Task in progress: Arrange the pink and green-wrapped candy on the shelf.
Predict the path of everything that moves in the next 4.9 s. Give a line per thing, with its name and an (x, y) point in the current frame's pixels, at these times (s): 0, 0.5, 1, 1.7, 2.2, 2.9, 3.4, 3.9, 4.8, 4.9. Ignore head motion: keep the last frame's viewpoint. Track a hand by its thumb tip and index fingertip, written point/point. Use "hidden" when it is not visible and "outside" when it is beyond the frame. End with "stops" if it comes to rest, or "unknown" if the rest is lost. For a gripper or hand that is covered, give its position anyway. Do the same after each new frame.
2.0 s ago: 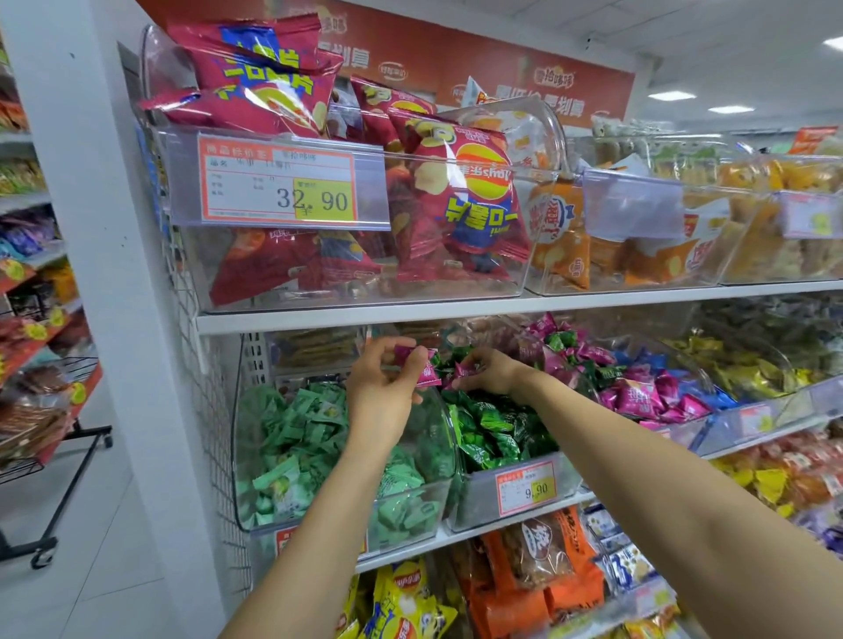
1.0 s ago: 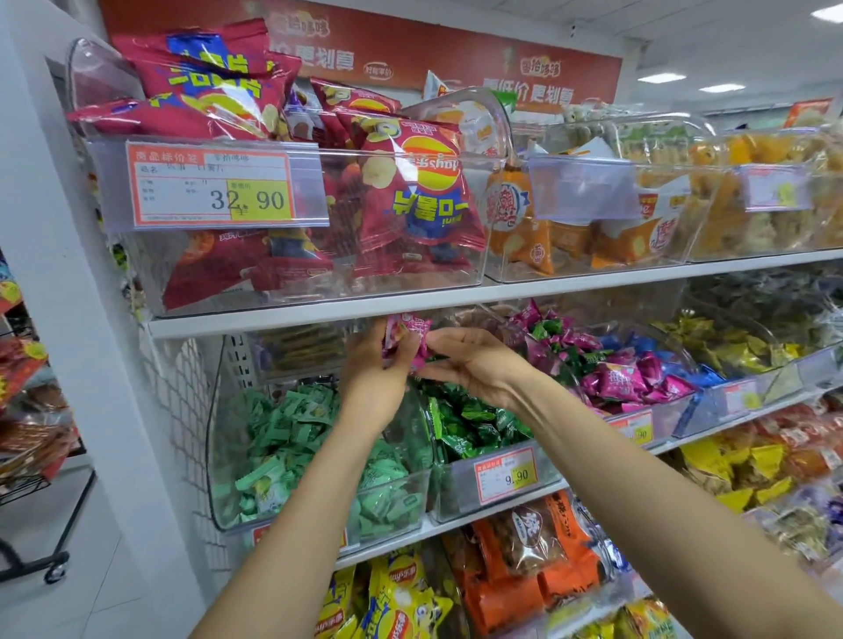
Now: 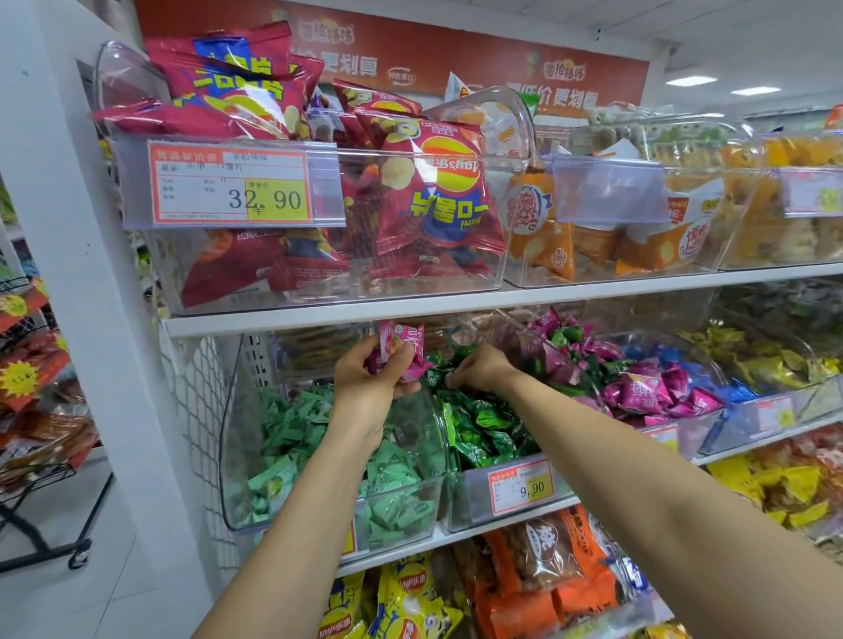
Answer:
pink-wrapped candy: (382, 361) (450, 362) (584, 332) hidden hidden hidden hidden hidden hidden hidden
pink-wrapped candy: (403, 347) (471, 344) (600, 323) hidden hidden hidden hidden hidden hidden hidden
light green wrapped candy: hidden hidden hidden hidden hidden (454, 376) (433, 371) hidden hidden hidden
left hand: (410, 344)/(405, 339) (479, 346)/(466, 332) (607, 328)/(602, 319) (462, 399)/(454, 373) (462, 414)/(452, 381) (462, 415)/(455, 380) (414, 360)/(416, 362) (455, 410)/(448, 379) (464, 401)/(460, 376) (483, 391)/(480, 366)
right hand: (443, 387)/(455, 379) (535, 361)/(535, 368) (649, 343)/(648, 343) (481, 384)/(472, 376) (460, 387)/(453, 381) (451, 384)/(465, 378) (475, 380)/(464, 361) (473, 384)/(477, 352) (475, 396)/(465, 382) (497, 379)/(477, 369)

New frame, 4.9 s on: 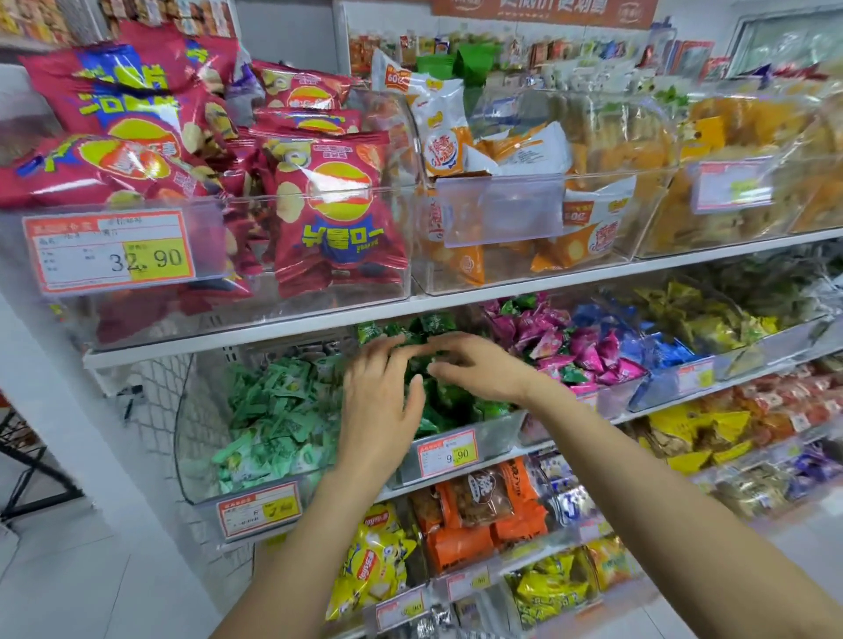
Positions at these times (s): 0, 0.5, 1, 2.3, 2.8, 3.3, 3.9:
green-wrapped candy: (573, 375) (573, 375) (567, 371) (556, 363) (508, 350) hidden hidden
left hand: (414, 375)/(415, 351) (550, 367)/(535, 337) (563, 341)/(567, 340) (546, 353)/(544, 383) (504, 343)/(497, 366) (543, 320)/(519, 308) (531, 357)/(521, 341)
right hand: (430, 362)/(417, 350) (563, 344)/(556, 332) (578, 383)/(567, 366) (543, 359)/(531, 331) (542, 342)/(543, 333) (558, 321)/(546, 312) (530, 343)/(534, 345)

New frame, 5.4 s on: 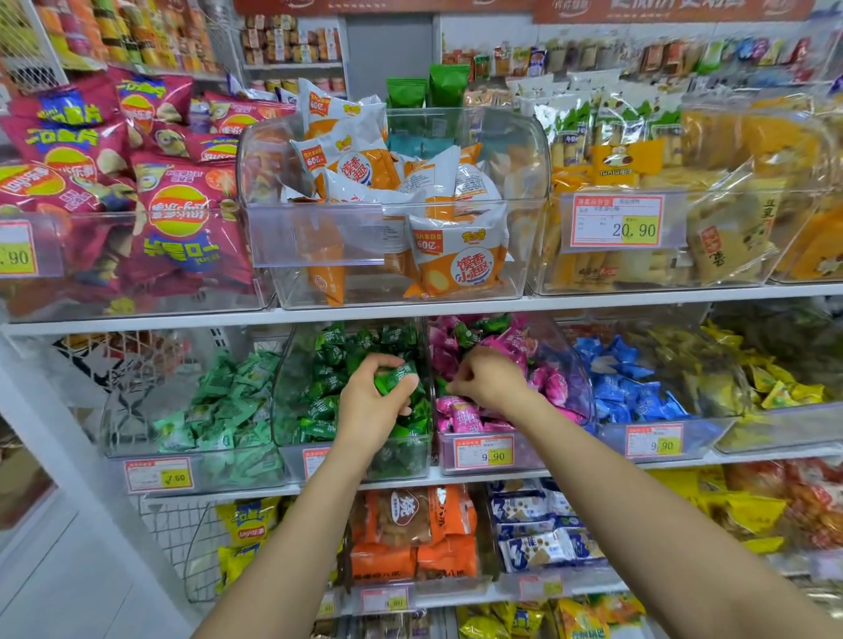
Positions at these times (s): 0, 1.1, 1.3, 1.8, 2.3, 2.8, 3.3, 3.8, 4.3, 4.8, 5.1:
green-wrapped candy: hidden hidden (474, 394) (434, 362) hidden hidden hidden hidden hidden hidden hidden
green-wrapped candy: hidden hidden hidden hidden hidden hidden (471, 337) (454, 354) (396, 358) hidden hidden
green-wrapped candy: hidden hidden hidden hidden hidden hidden hidden hidden (459, 339) (402, 336) (389, 354)
left hand: (412, 372)/(402, 362) (400, 380)/(381, 367) (406, 382)/(397, 369) (453, 356)/(439, 343) (421, 363)/(421, 350) (470, 362)/(461, 344) (414, 364)/(409, 343) (463, 354)/(450, 336) (401, 359)/(394, 340) (411, 332)/(404, 355) (395, 351)/(379, 371)
right hand: (448, 384)/(469, 387) (476, 390)/(475, 379) (476, 396)/(475, 391) (482, 349)/(482, 352) (497, 392)/(513, 381) (475, 384)/(474, 364) (476, 363)/(468, 350) (462, 366)/(464, 352) (465, 342)/(472, 340) (487, 325)/(489, 323) (486, 326)/(495, 322)

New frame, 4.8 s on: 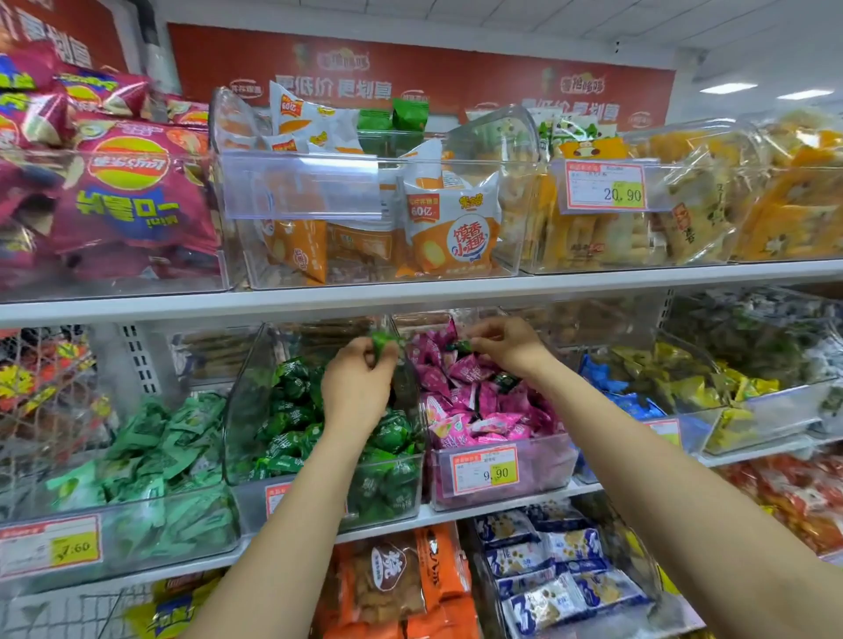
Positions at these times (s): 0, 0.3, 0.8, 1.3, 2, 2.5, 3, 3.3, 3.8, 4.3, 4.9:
green-wrapped candy: (383, 344) (366, 371) hidden hidden hidden hidden hidden hidden hidden hidden hidden
green-wrapped candy: (461, 347) (456, 344) (440, 352) (379, 369) hidden hidden hidden hidden hidden hidden hidden
green-wrapped candy: hidden hidden hidden (472, 346) (493, 356) (408, 359) (379, 354) (379, 358) (391, 344) hidden hidden
left hand: (393, 339)/(386, 364) (372, 368)/(354, 391) (413, 347)/(404, 330) (372, 354)/(366, 361) (414, 357)/(421, 355) (411, 348)/(402, 339) (387, 350)/(379, 340) (379, 352)/(393, 342) (415, 335)/(401, 328) (365, 362)/(346, 348) (410, 361)/(413, 347)
right hand: (468, 338)/(468, 338) (463, 345)/(470, 343) (445, 352)/(444, 360) (488, 355)/(480, 356) (493, 367)/(503, 351) (434, 362)/(424, 341) (417, 385)/(418, 373) (436, 369)/(441, 369) (459, 342)/(455, 343) (476, 352)/(475, 338) (465, 344)/(476, 336)

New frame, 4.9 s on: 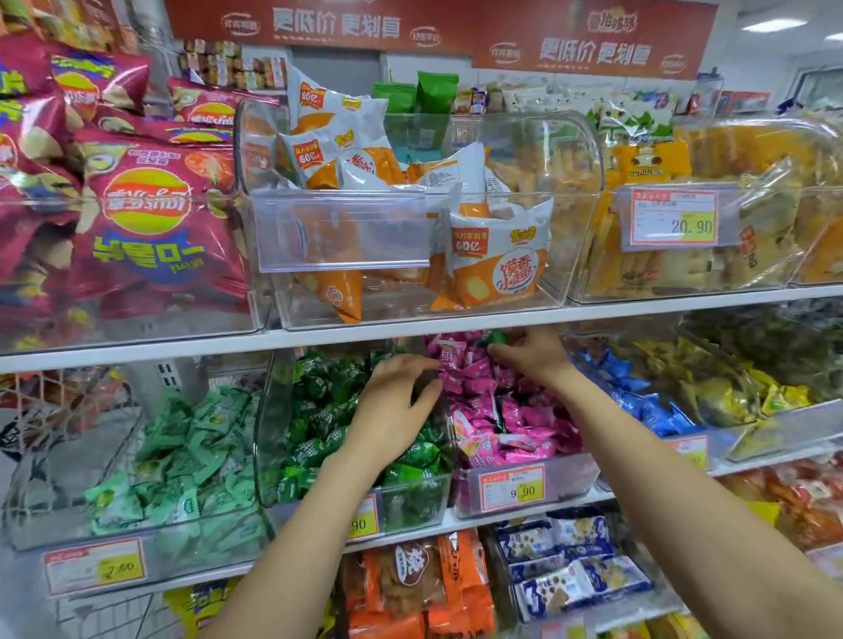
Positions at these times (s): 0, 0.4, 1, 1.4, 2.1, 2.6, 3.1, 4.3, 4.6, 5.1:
green-wrapped candy: (497, 340) (462, 355) (439, 361) (442, 367) (380, 385) hidden hidden hidden hidden hidden
left hand: (438, 376)/(439, 357) (466, 359)/(449, 351) (445, 367)/(425, 348) (446, 370)/(455, 349) (392, 380)/(364, 368) (467, 368)/(455, 352) (458, 383)/(463, 378) (485, 410)/(472, 382) (496, 430)/(462, 379) (491, 426)/(461, 379)
right hand: (490, 348)/(501, 339) (496, 370)/(485, 343) (492, 424)/(504, 412) (504, 380)/(508, 366) (491, 389)/(495, 379) (490, 378)/(484, 360) (501, 405)/(501, 400) (495, 395)/(498, 400) (497, 438)/(495, 424) (488, 387)/(481, 356)

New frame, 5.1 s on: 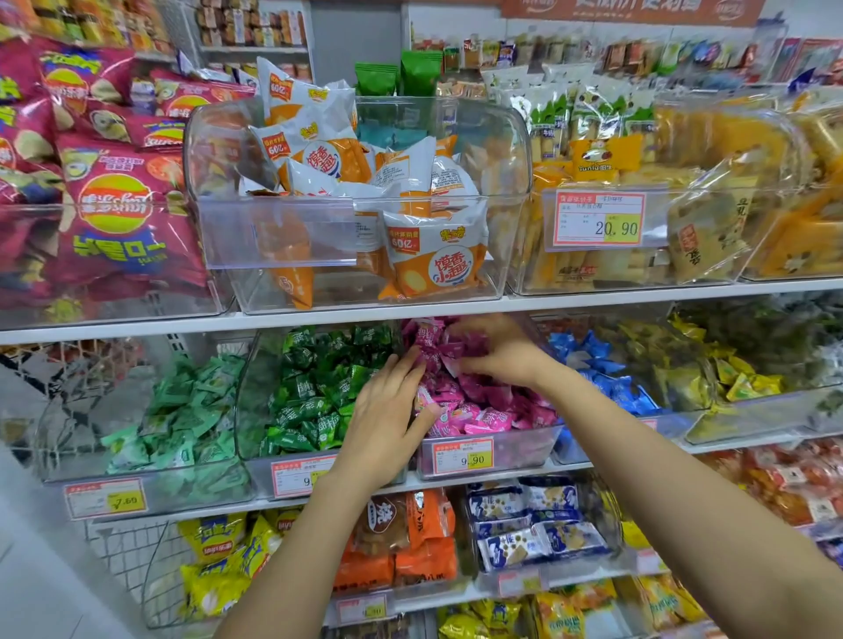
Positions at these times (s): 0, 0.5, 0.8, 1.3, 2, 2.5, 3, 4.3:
green-wrapped candy: hidden hidden hidden hidden hidden (498, 364) hidden (450, 347)
left hand: (440, 401)/(424, 357) (427, 389)/(423, 353) (426, 388)/(423, 352) (433, 397)/(426, 360) (423, 393)/(417, 352) (423, 390)/(418, 353) (499, 348)/(511, 341) (456, 349)/(453, 324)
right hand: (451, 365)/(448, 335) (450, 382)/(445, 386) (474, 330)/(485, 325) (488, 394)/(469, 377) (462, 359)/(460, 345) (437, 392)/(434, 360) (527, 369)/(537, 344) (476, 416)/(489, 381)

